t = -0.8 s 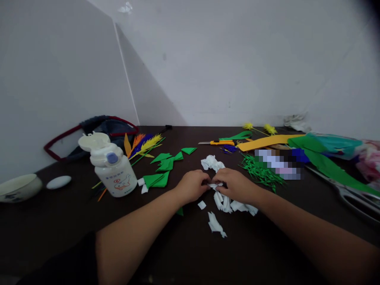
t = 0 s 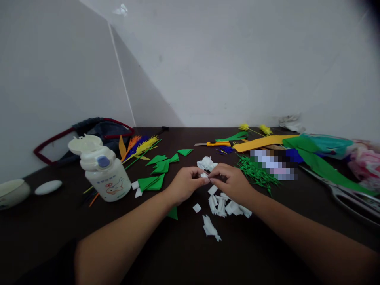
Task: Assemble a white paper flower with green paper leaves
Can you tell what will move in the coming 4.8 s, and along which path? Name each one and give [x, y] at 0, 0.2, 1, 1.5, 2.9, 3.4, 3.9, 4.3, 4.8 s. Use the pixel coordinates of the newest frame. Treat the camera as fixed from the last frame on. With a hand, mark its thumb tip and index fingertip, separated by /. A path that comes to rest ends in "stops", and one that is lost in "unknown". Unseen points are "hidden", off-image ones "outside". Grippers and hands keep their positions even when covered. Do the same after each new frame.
left hand: [209, 180]/[209, 178] [211, 181]/[211, 179] [205, 181]/[206, 182] [210, 180]/[207, 182] [209, 183]/[213, 176] [208, 177]/[208, 180] [212, 178]/[212, 183] [209, 176]/[210, 182] [212, 183]/[217, 185]
right hand: [212, 180]/[210, 180] [214, 178]/[213, 178] [213, 177]/[212, 178] [211, 180]/[209, 181] [210, 178]/[213, 181] [210, 181]/[204, 172] [212, 175]/[212, 177] [212, 179]/[202, 171] [211, 177]/[208, 175]

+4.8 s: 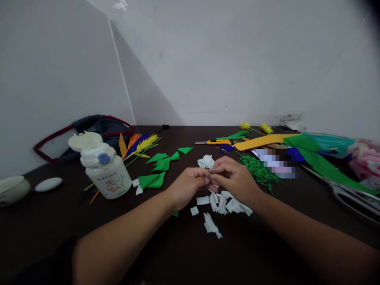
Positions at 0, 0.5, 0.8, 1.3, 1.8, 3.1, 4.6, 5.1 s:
green paper triangle: [176, 213] [176, 213] [176, 213] [190, 181] [211, 170] [211, 167] [212, 168] [201, 165]
green paper triangle: hidden hidden hidden hidden hidden hidden [211, 182] [213, 174]
left hand: [213, 181]/[218, 183] [166, 162]/[165, 162] [165, 194]/[168, 186] [188, 180]/[186, 180] [207, 176]/[206, 174] [207, 171]/[202, 164] [212, 173]/[205, 166] [196, 163]/[193, 159]
right hand: [212, 176]/[209, 174] [216, 171]/[224, 176] [216, 175]/[215, 179] [214, 176]/[211, 176] [211, 179]/[210, 178] [213, 178]/[211, 175] [214, 177]/[213, 178] [215, 174]/[215, 176]

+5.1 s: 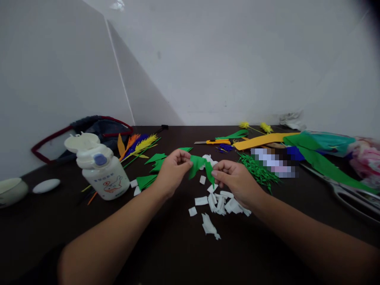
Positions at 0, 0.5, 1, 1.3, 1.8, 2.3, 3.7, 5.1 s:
small white paper piece: hidden hidden [214, 169] [210, 167] [212, 168] [208, 176] [209, 180] hidden
green paper triangle: [197, 165] [194, 163] [201, 172] [202, 175] [205, 179] [205, 186] [209, 190] [208, 186]
green paper triangle: [210, 174] [176, 210] stops
left hand: [194, 163]/[190, 158] [192, 160]/[190, 161] [199, 167]/[194, 171] [201, 169]/[197, 170] [205, 172]/[205, 174] [207, 176]/[210, 177] [208, 182]/[210, 185] [209, 182]/[207, 182]
right hand: [213, 174]/[213, 175] [195, 197]/[190, 196] [214, 170]/[222, 179] [216, 169]/[211, 167] [217, 169]/[211, 164] [212, 175]/[207, 173] [212, 177]/[211, 178] [214, 180]/[202, 177]

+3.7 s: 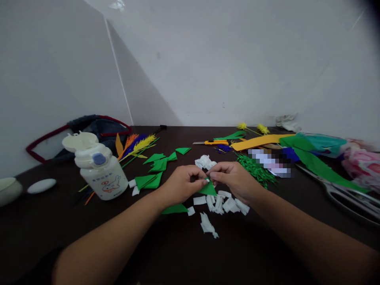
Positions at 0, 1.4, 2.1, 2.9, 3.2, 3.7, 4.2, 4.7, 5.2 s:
green paper triangle: [208, 189] [206, 185] [203, 180] [203, 182] [203, 180] [199, 175] [202, 179] [203, 172] [199, 173]
left hand: [206, 181]/[208, 184] [207, 182]/[205, 181] [200, 181]/[208, 180] [206, 177]/[206, 183] [204, 172]/[204, 178] [203, 178]/[206, 179] [211, 184]/[211, 183] [203, 170]/[202, 174] [204, 176]/[207, 177]
right hand: [210, 176]/[209, 178] [212, 179]/[200, 176] [209, 179]/[208, 179] [209, 181]/[208, 179] [210, 177]/[203, 171] [211, 177]/[206, 178] [212, 181]/[211, 180] [214, 173]/[211, 175] [210, 175]/[201, 174]

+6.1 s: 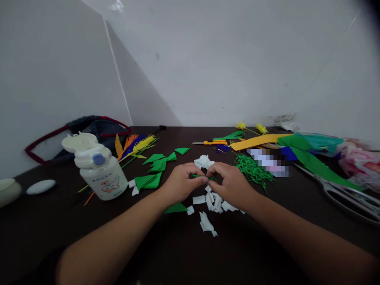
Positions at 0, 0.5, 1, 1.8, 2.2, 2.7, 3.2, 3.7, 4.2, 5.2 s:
green paper triangle: [199, 177] [205, 172] [197, 177] [204, 176] [204, 177] stops
left hand: [207, 179]/[207, 181] [203, 171]/[202, 176] [207, 180]/[207, 182] [205, 176]/[207, 185] [204, 179]/[203, 184] [205, 180]/[205, 186] [205, 182]/[207, 183] [204, 180]/[206, 180] [202, 178]/[204, 181] [204, 183]/[205, 185]
right hand: [211, 180]/[209, 179] [211, 176]/[206, 166] [210, 178]/[205, 181] [212, 179]/[206, 183] [209, 178]/[205, 181] [210, 179]/[205, 183] stops

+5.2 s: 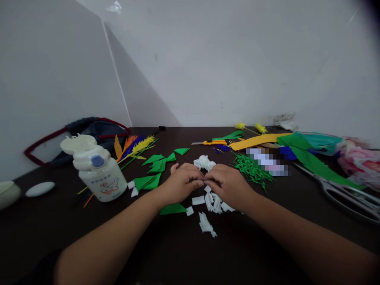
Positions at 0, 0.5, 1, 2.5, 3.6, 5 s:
green paper triangle: [203, 180] [201, 184] [202, 183] [202, 180] [197, 193] [201, 191]
left hand: [203, 184]/[205, 185] [204, 188]/[199, 183] [202, 187]/[199, 186] [204, 186]/[199, 183] [210, 187]/[207, 188] [210, 183]/[210, 191]

